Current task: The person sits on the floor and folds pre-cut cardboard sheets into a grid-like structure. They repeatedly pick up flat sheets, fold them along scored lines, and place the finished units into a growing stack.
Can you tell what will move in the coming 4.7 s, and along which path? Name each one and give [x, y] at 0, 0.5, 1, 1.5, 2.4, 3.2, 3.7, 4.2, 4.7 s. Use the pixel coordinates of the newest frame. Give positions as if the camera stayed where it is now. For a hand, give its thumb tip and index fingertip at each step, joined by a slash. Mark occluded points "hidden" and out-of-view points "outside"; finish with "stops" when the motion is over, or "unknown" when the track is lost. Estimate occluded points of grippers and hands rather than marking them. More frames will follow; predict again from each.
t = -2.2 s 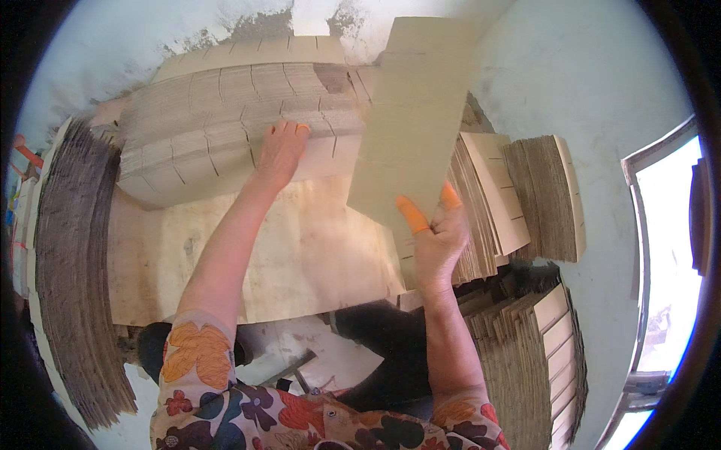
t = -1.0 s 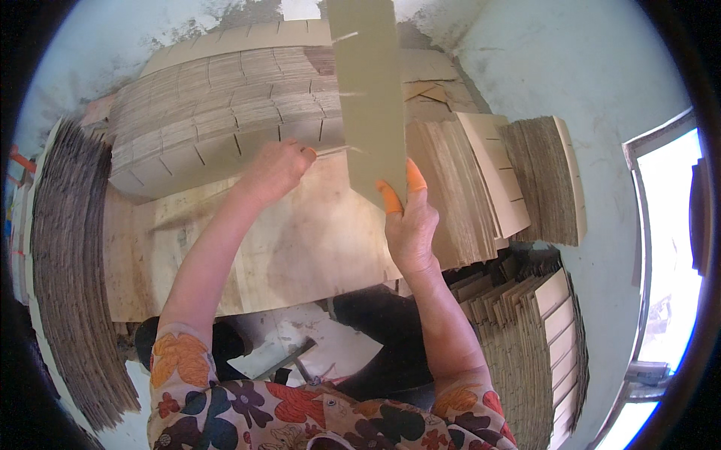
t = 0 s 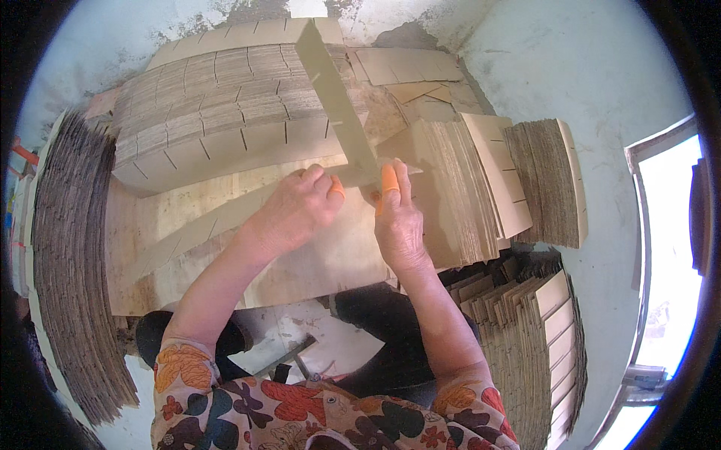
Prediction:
short slotted cardboard strip: [340, 110] [365, 113] [357, 114] [351, 117] [353, 132] [348, 145] [356, 161] [344, 203] [349, 214]
long slotted cardboard strip: [261, 202] [274, 226] [280, 212] [271, 219] [279, 227] [285, 250] [288, 263] [277, 275] [268, 282]
long slotted cardboard strip: [231, 148] [231, 148] [230, 152] [236, 162] [277, 194] [281, 212] [282, 228] [264, 236] [231, 252]
long slotted cardboard strip: hidden hidden hidden [220, 151] [222, 149] [216, 156] [235, 159] [236, 206] [217, 212]
left hand: [321, 202]/[328, 187] [330, 215]/[323, 186] [294, 126]/[297, 117] [305, 143]/[309, 142] [292, 120]/[297, 111] [291, 114]/[294, 114] [305, 129]/[303, 125] [265, 180]/[259, 159] [239, 287]/[235, 276]
right hand: [381, 199]/[389, 167] [377, 209]/[395, 166] [370, 198]/[389, 162] [372, 205]/[383, 165] [379, 224]/[388, 175] [379, 231]/[383, 178] [387, 243]/[379, 186] [375, 245]/[359, 211] [441, 219]/[454, 207]

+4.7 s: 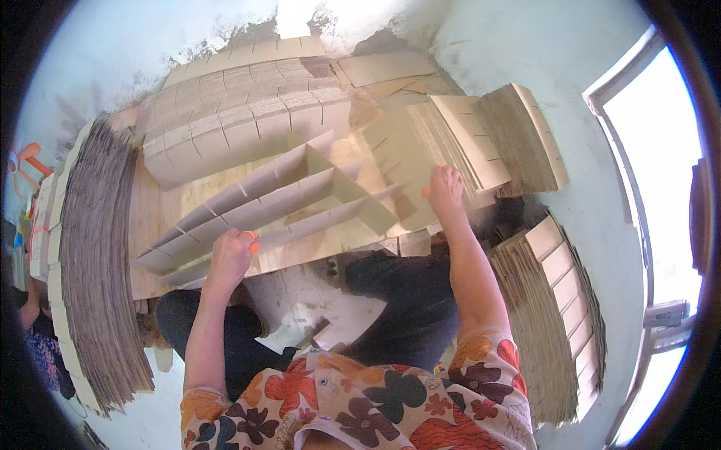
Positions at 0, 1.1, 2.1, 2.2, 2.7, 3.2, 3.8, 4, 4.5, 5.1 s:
long slotted cardboard strip: [282, 234] [257, 254] [260, 251] stops
long slotted cardboard strip: [242, 189] [242, 189] [231, 198] [233, 198] [237, 196] [237, 194] [231, 188] stops
short slotted cardboard strip: [403, 163] [320, 158] [312, 169] [307, 176] [302, 185] [307, 201] stops
short slotted cardboard strip: hidden hidden hidden hidden hidden [398, 158] [413, 146] [410, 125] [271, 186] [266, 205]
left hand: [257, 247]/[253, 237] [274, 243]/[276, 236] [247, 185]/[242, 176] [242, 183]/[240, 177] [242, 179]/[243, 179] [241, 179]/[236, 165] [226, 254]/[217, 239] [240, 259]/[228, 242] [260, 251]/[258, 244] [258, 247]/[260, 242]
right hand: [429, 186]/[438, 173] [366, 196]/[362, 156] [355, 203]/[351, 168] [358, 204]/[349, 170] [343, 210]/[328, 176] [371, 194]/[371, 181] [441, 175]/[453, 167] [431, 161]/[445, 148] [319, 217]/[315, 179] [303, 230]/[292, 210]

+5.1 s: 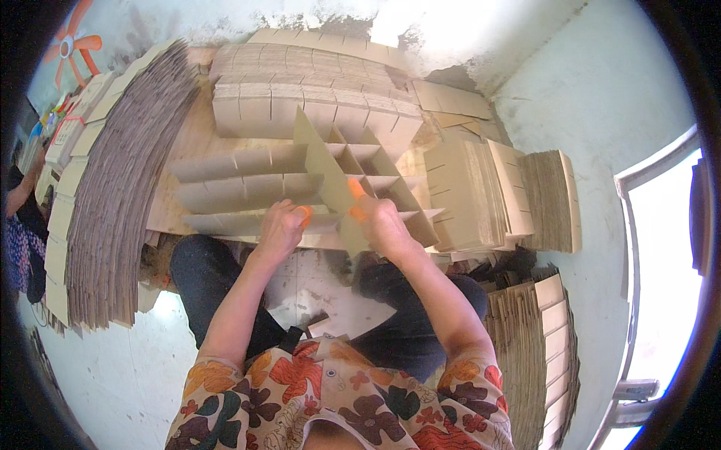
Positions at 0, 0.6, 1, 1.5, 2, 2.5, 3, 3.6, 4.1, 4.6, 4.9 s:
long slotted cardboard strip: [310, 225] [313, 224] [313, 224] [313, 224] [300, 226] [299, 224] [300, 226] [318, 224] [318, 224] [296, 229] [302, 228]
short slotted cardboard strip: hidden [448, 193] [453, 189] [496, 162] [313, 159] [297, 180] [297, 196] stops
short slotted cardboard strip: hidden hidden hidden hidden hidden hidden [452, 195] [454, 190] [384, 119] [250, 168] [247, 184]
left hand: [303, 219]/[307, 215] [298, 223]/[298, 200] [286, 222]/[286, 201] [275, 223]/[271, 204] [276, 222]/[277, 220] [280, 220]/[282, 214] [282, 223]/[282, 212] [269, 223]/[264, 201] [246, 227]/[244, 208] [251, 223]/[249, 221] [252, 221]/[252, 219]
right hand: [357, 217]/[352, 196] [467, 207]/[481, 195] [468, 217]/[483, 213] [507, 194]/[508, 193] [346, 212]/[365, 168] [323, 214]/[323, 175] [345, 217]/[348, 191] [471, 215]/[483, 210] [406, 196]/[430, 156] [290, 215]/[290, 171] [285, 219]/[274, 183]

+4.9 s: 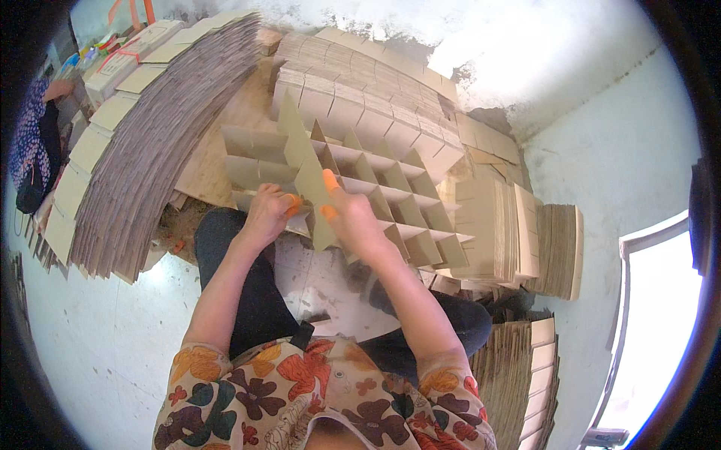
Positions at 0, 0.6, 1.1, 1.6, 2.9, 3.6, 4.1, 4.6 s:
short slotted cardboard strip: [431, 205] [431, 205] [431, 205] [431, 205] [431, 205] [431, 205] [436, 212] [422, 260]
long slotted cardboard strip: [332, 227] [338, 220] [338, 220] [338, 220] [348, 226] [349, 224] [337, 224] [327, 235]
long slotted cardboard strip: [344, 191] [344, 191] [344, 191] [344, 191] [344, 191] [344, 191] [328, 190] [328, 224]
long slotted cardboard strip: [338, 157] [338, 157] [338, 157] [338, 157] [338, 157] [338, 157] [326, 161] [321, 217]
short slotted cardboard strip: [406, 205] [406, 205] [406, 205] [406, 205] [406, 205] [406, 205] [407, 207] [399, 248]
short slotted cardboard strip: [377, 200] [377, 200] [377, 200] [377, 200] [377, 200] [377, 200] [384, 207] [377, 236]
short slotted cardboard strip: [335, 166] [335, 166] [335, 166] [335, 166] [335, 166] [335, 166] [347, 194] [360, 221]
short slotted cardboard strip: [306, 171] [307, 190] [307, 190] [307, 190] [307, 190] [307, 190] [308, 191] [318, 206]
short slotted cardboard strip: hidden [478, 223] [478, 223] [504, 213] [272, 148] [272, 181] [269, 190] [276, 187]
left hand: [293, 209]/[294, 206] [293, 213]/[301, 191] [270, 209]/[271, 181] [263, 207]/[261, 179] [265, 203]/[263, 195] [265, 202]/[266, 193] [264, 217]/[265, 186] [287, 200]/[308, 178]
right hand: [332, 214]/[330, 178] [436, 212]/[437, 200] [482, 252]/[497, 249] [518, 238]/[519, 239] [293, 200]/[299, 165] [283, 213]/[283, 180] [324, 167]/[348, 148] [343, 227]/[351, 199]

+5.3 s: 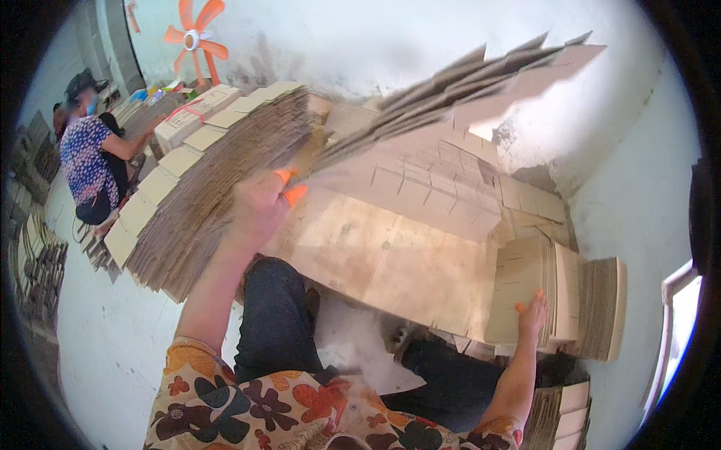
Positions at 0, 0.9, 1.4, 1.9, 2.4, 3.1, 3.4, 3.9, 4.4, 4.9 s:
short slotted cardboard strip: [516, 290] [523, 255] [397, 235] [522, 208] [525, 207] [524, 208] [523, 210] [522, 207] [518, 206] [514, 207]
long slotted cardboard strip: hidden [416, 197] [416, 197] [416, 197] [416, 197] [420, 200] [419, 202] [409, 208] [412, 229] [416, 226]
left hand: [295, 192]/[290, 174] [219, 169]/[210, 163] [371, 228]/[364, 223] [437, 212]/[436, 198] [458, 207]/[462, 199] [463, 206]/[469, 200] [460, 209]/[463, 205] [448, 219]/[448, 218] [455, 233]/[458, 234] [455, 232]/[458, 232]
right hand: [520, 309]/[544, 292] [536, 271]/[542, 264] [416, 274]/[430, 246] [509, 253]/[533, 235] [513, 256]/[539, 239] [513, 257]/[539, 239] [512, 257]/[538, 241] [510, 257]/[536, 239] [507, 257]/[532, 237] [508, 259]/[530, 238]

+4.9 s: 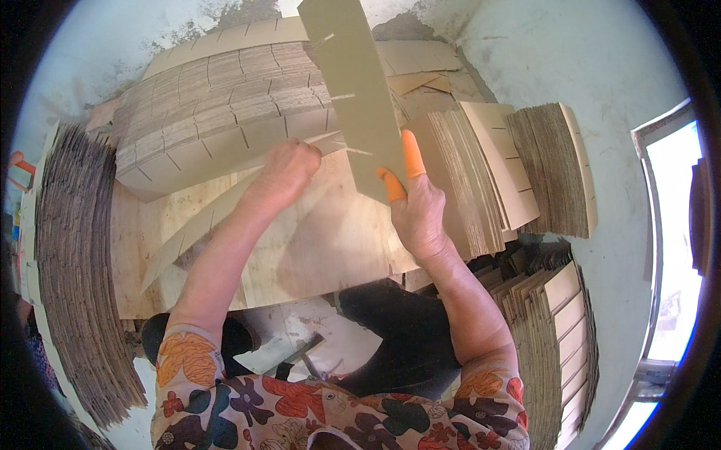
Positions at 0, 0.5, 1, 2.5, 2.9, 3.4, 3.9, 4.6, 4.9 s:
short slotted cardboard strip: [355, 99] [339, 99] [345, 100] [350, 95] [347, 106] [351, 111] [344, 112] stops
long slotted cardboard strip: [242, 193] [251, 204] [256, 209] [301, 225] [300, 232] [302, 228] [308, 236] [306, 241] [306, 246]
long slotted cardboard strip: [231, 147] [231, 147] [231, 147] [229, 153] [236, 163] [271, 177] [284, 188] [284, 191] [284, 194]
left hand: [299, 165]/[303, 163] [316, 178]/[318, 177] [323, 187]/[324, 183] [290, 122]/[290, 114] [298, 130]/[298, 129] [325, 148]/[310, 135] [284, 119]/[284, 107] [283, 114]/[288, 107] [282, 111]/[287, 106]
right hand: [388, 175]/[410, 131] [380, 182]/[390, 141] [384, 184]/[393, 149] [393, 196]/[399, 145] [390, 198]/[387, 147] [388, 203]/[391, 155] [386, 210]/[389, 161] [389, 210]/[392, 164] [392, 215]/[394, 167]

